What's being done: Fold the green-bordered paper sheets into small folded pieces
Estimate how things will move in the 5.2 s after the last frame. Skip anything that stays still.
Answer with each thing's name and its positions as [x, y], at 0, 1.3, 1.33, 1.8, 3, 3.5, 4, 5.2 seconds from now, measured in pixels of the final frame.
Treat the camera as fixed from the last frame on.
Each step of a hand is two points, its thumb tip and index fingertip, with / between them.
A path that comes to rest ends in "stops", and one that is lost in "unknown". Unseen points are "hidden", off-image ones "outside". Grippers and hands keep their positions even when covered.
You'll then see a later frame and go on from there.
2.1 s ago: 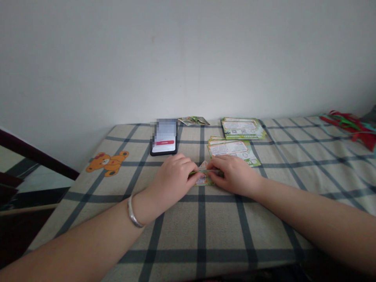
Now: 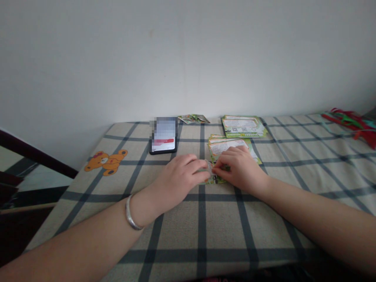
left hand: [203, 178]/[208, 174] [201, 178]/[207, 177] [201, 178]/[207, 176] [199, 181]/[204, 179] [199, 178]/[202, 180] [189, 175]/[194, 182] [189, 175]/[193, 181] [202, 179]/[205, 164]
right hand: [214, 169]/[219, 172] [226, 175]/[221, 181] [227, 175]/[221, 181] [236, 173]/[228, 179] [222, 176]/[209, 177] [227, 177]/[219, 181] [231, 177]/[229, 182] [219, 176]/[213, 169]

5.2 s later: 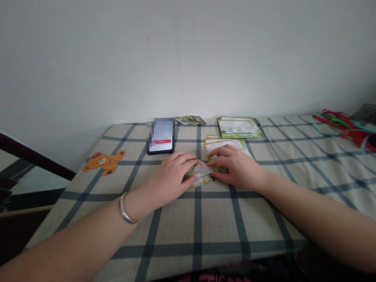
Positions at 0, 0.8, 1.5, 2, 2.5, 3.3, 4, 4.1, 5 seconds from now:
folded green-bordered paper sheet: [201, 173] [200, 175] [207, 168] [207, 168] [205, 168] [204, 171] [205, 173] [205, 174] [204, 179]
left hand: [197, 176]/[200, 163] [195, 180]/[199, 163] [194, 171]/[207, 166] [200, 182]/[206, 176] [200, 183]/[203, 177] [193, 177]/[199, 173] stops
right hand: [213, 174]/[208, 167] [212, 173]/[205, 166] [216, 168]/[216, 167] [215, 168]/[216, 168] [213, 175]/[212, 175] [214, 169]/[208, 161] [216, 167]/[209, 156] [216, 168]/[206, 156] [215, 178]/[206, 173]

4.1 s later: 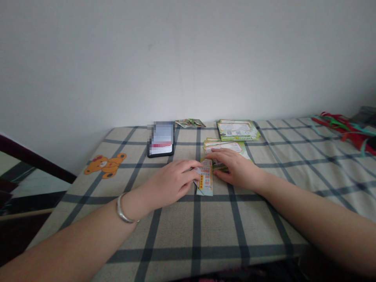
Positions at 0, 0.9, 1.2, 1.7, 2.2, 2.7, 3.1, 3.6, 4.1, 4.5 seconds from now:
folded green-bordered paper sheet: [204, 177] [203, 181] [203, 182] [202, 174] [201, 170] stops
left hand: [190, 180]/[199, 180] [193, 178]/[198, 179] [195, 182]/[200, 183] [199, 190]/[200, 182] [198, 179]/[195, 180] [198, 178]/[194, 178] [197, 176]/[196, 175] [196, 175]/[193, 175] stops
right hand: [215, 171]/[205, 159] [214, 180]/[205, 176] [213, 183]/[208, 181] [209, 182]/[213, 182] [206, 177]/[207, 178] [207, 174]/[209, 176] [207, 172]/[206, 173] stops

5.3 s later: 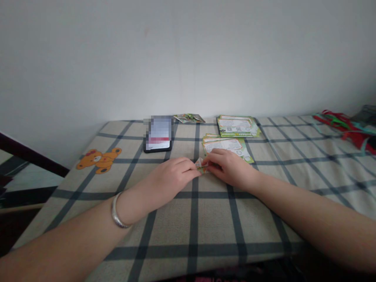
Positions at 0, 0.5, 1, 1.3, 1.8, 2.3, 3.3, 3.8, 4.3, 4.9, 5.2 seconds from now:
left hand: [193, 178]/[199, 176] [192, 177]/[198, 175] [193, 178]/[199, 176] [192, 178]/[199, 176] [193, 177]/[201, 175] [193, 176]/[202, 174] [190, 177]/[189, 178] [180, 176]/[181, 180] [190, 177]/[194, 169] [189, 174]/[196, 163] [186, 171]/[196, 160]
right hand: [209, 167]/[204, 167] [213, 172]/[204, 175] [212, 174]/[205, 176] [220, 174]/[211, 178] [229, 170]/[219, 176] [227, 167]/[218, 173] [212, 176]/[204, 178] [213, 176]/[203, 178] [208, 173]/[203, 164] [209, 170]/[203, 157] [211, 167]/[209, 167]

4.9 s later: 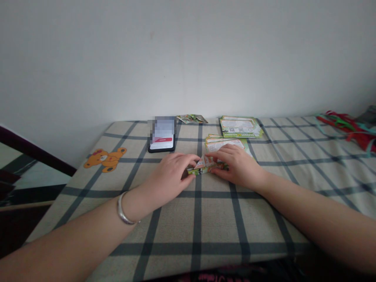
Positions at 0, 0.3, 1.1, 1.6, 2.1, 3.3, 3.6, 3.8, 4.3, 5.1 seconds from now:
left hand: [192, 173]/[199, 163] [190, 171]/[200, 160] [193, 168]/[195, 165] [198, 171]/[201, 169] [197, 171]/[197, 168] [199, 174]/[202, 177] [200, 175]/[204, 178] [200, 174]/[203, 175] [196, 171]/[198, 173] [199, 173]/[200, 176]
right hand: [212, 169]/[206, 157] [214, 167]/[213, 167] [214, 164]/[217, 162] [211, 168]/[212, 169] [212, 168]/[215, 168] [210, 169]/[209, 167] [211, 170]/[209, 169] [211, 170]/[209, 170] [210, 170]/[209, 169] [209, 173]/[207, 174]

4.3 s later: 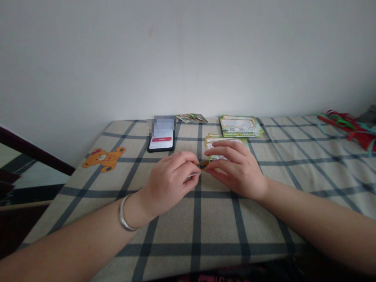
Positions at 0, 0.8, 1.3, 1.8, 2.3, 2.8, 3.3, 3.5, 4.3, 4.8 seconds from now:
folded green-bordered paper sheet: [202, 166] [202, 169] [203, 169] [203, 168] [203, 165] [200, 163] [203, 156] [203, 155] [200, 162] [204, 158]
left hand: [195, 171]/[198, 173] [199, 173]/[200, 176] [198, 173]/[200, 176] [195, 172]/[198, 174] [197, 170]/[199, 170] [195, 166]/[198, 159] [191, 164]/[195, 151] [191, 164]/[195, 149] [199, 173]/[204, 152] [196, 171]/[203, 151]
right hand: [210, 170]/[209, 169] [208, 173]/[207, 174] [208, 173]/[208, 174] [210, 171]/[210, 171] [208, 166]/[207, 160] [211, 163]/[209, 165] [218, 151]/[217, 154] [217, 151]/[217, 150] [207, 172]/[201, 164] [212, 167]/[208, 166]

